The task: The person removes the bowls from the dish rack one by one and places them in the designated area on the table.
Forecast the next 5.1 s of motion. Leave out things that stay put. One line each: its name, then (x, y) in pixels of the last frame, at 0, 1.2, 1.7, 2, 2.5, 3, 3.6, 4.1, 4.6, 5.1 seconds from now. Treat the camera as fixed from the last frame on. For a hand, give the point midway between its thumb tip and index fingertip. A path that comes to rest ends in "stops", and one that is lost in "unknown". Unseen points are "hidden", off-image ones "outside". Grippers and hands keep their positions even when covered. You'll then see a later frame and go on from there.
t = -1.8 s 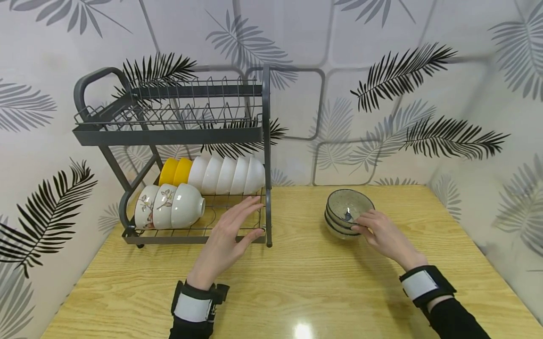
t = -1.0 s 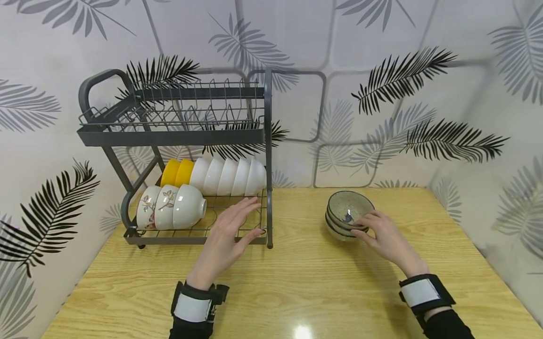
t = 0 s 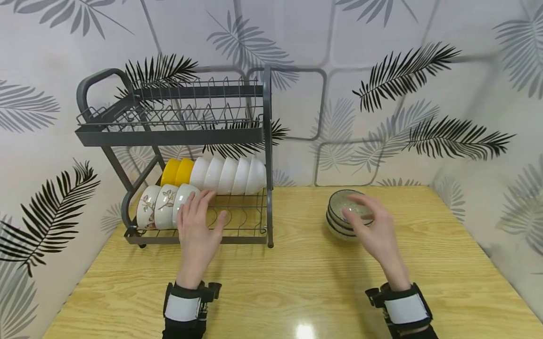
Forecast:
plain pale green bowl: (188, 205) (188, 205) (190, 204) (190, 204) (192, 204) (194, 203) (209, 198) (222, 185) (249, 194) (275, 211)
left hand: (227, 199) (195, 202) (191, 204) (193, 209) (194, 210) (198, 210) (210, 205) (219, 201) (243, 214) (269, 231)
right hand: (342, 201) (342, 200) (343, 200) (342, 201) (343, 200) (343, 200) (347, 200) (345, 201) (335, 206) (314, 218)

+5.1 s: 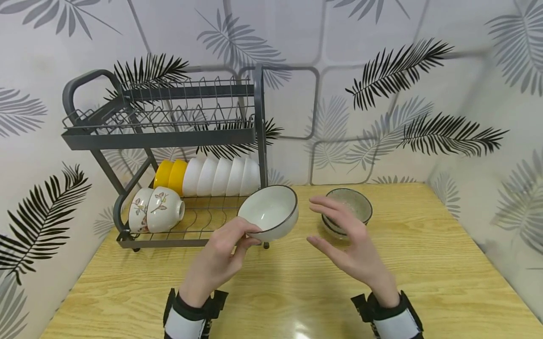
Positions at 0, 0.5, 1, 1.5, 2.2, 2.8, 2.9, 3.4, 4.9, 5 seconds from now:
plain pale green bowl: (268, 213) (285, 225) (290, 229) (294, 228) (342, 202) (385, 190) (393, 189) (403, 189) (398, 222) (398, 222)
left hand: (263, 232) (276, 244) (280, 248) (283, 244) (278, 230) (275, 229) stops
right hand: (307, 219) (291, 242) (294, 253) (299, 250) (338, 227) (370, 212) (377, 210) (384, 207) (380, 227) (378, 230)

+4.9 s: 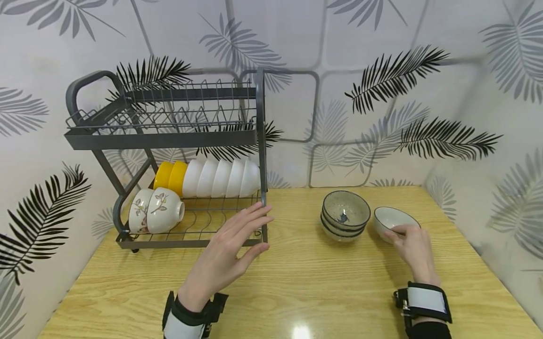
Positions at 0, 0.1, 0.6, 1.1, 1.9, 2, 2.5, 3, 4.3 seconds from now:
left hand: (272, 228) (272, 228) (278, 231) (263, 227) (199, 206) (192, 204) (173, 198) (167, 194) (173, 192)

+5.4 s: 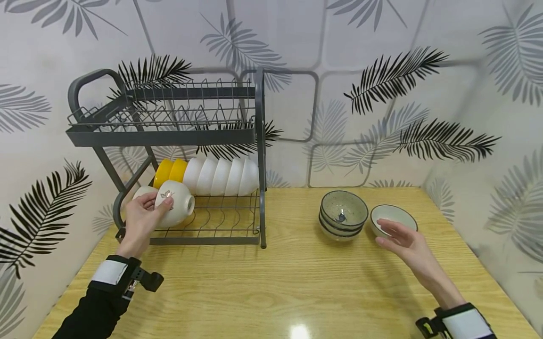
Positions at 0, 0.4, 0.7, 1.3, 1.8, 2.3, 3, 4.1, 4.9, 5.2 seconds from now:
white floral bowl: (174, 203) (181, 202) (189, 202) (214, 205) (239, 221) (267, 243) (288, 262) (295, 269) (324, 261) (340, 251)
left hand: (178, 194) (187, 199) (196, 203) (220, 218) (241, 239) (259, 260) (271, 275) (274, 278) (264, 253) (258, 248)
right hand: (371, 224) (368, 226) (363, 226) (348, 227) (335, 231) (316, 242) (300, 269) (306, 288) (333, 280) (347, 271)

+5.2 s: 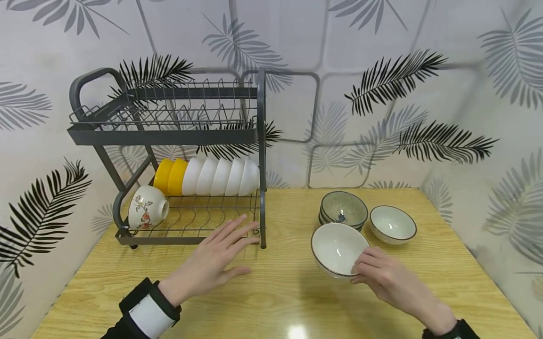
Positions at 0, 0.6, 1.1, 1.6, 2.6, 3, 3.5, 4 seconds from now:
white floral bowl: (340, 250) (371, 232) (397, 220) (403, 217) (397, 219) stops
left hand: (258, 248) (244, 243) (237, 241) (238, 242) (237, 245) (235, 246) (235, 244) (219, 226)
right hand: (347, 271) (373, 255) (391, 242) (396, 236) (388, 233) (386, 233) (385, 232) (383, 223)

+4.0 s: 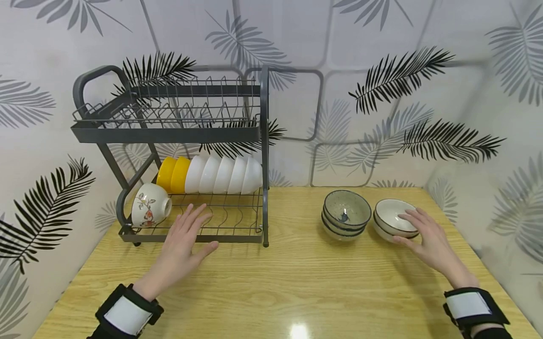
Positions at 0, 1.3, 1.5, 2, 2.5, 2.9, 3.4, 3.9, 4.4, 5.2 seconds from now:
white floral bowl: (151, 204) (151, 204) (152, 204) (152, 204) (152, 203) (151, 204) (149, 204) (164, 202) (190, 205) (241, 224)
left hand: (221, 224) (151, 196) (152, 195) (158, 194) (158, 195) (155, 195) (152, 197) (166, 199) (192, 204) (242, 229)
right hand: (387, 223) (397, 218) (400, 218) (403, 220) (405, 221) unknown

